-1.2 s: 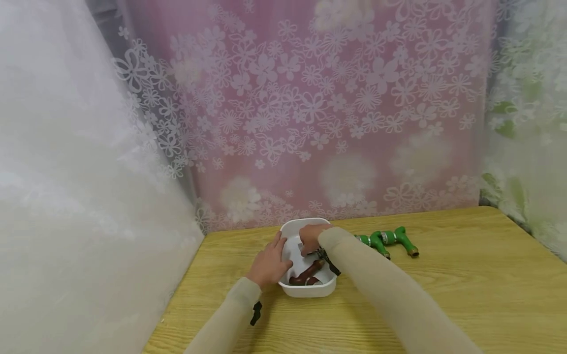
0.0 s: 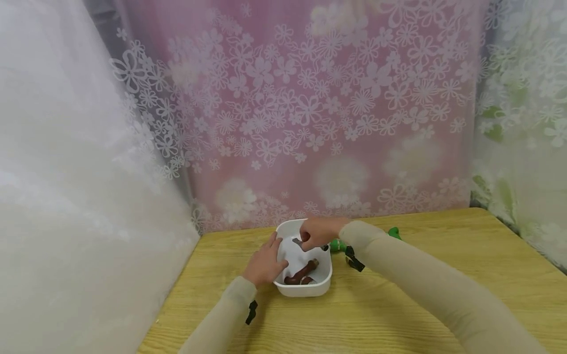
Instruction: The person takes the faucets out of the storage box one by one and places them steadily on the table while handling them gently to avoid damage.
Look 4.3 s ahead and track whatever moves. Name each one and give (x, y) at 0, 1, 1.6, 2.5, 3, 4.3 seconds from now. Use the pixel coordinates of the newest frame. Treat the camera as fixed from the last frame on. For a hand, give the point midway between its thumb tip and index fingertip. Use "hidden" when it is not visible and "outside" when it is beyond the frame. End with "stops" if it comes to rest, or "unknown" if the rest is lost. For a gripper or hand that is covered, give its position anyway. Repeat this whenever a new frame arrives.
silver metal faucet: (309, 244) (349, 239) (375, 237) (403, 234) (414, 236) (418, 238)
right hand: (310, 247) (352, 242) (377, 239) (402, 236) (413, 237) (411, 240)

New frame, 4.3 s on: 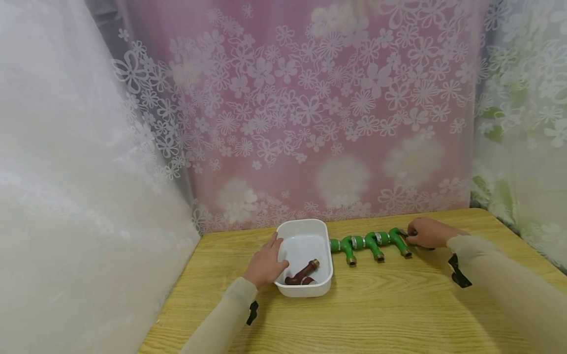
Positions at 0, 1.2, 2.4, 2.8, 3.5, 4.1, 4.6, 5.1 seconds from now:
right hand: (411, 240) (393, 238) (326, 259) (309, 265) (308, 280) stops

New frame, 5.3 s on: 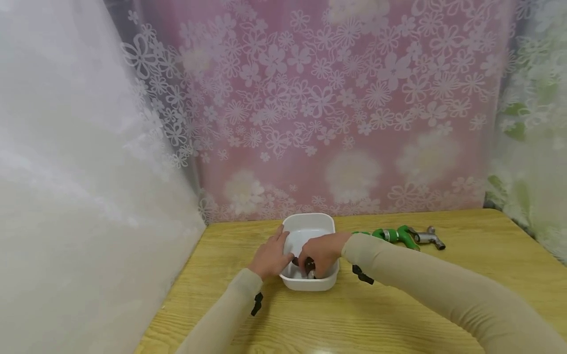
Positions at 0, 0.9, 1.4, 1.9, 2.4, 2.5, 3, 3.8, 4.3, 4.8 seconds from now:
reddish-brown faucet: (309, 264) (316, 245) (343, 234) (370, 224) (391, 219) (396, 218) (418, 216) (444, 221) (451, 222) (456, 224)
right hand: (315, 275) (320, 255) (342, 243) (367, 234) (386, 228) (390, 226) (408, 222) (431, 224) (439, 225) (444, 225)

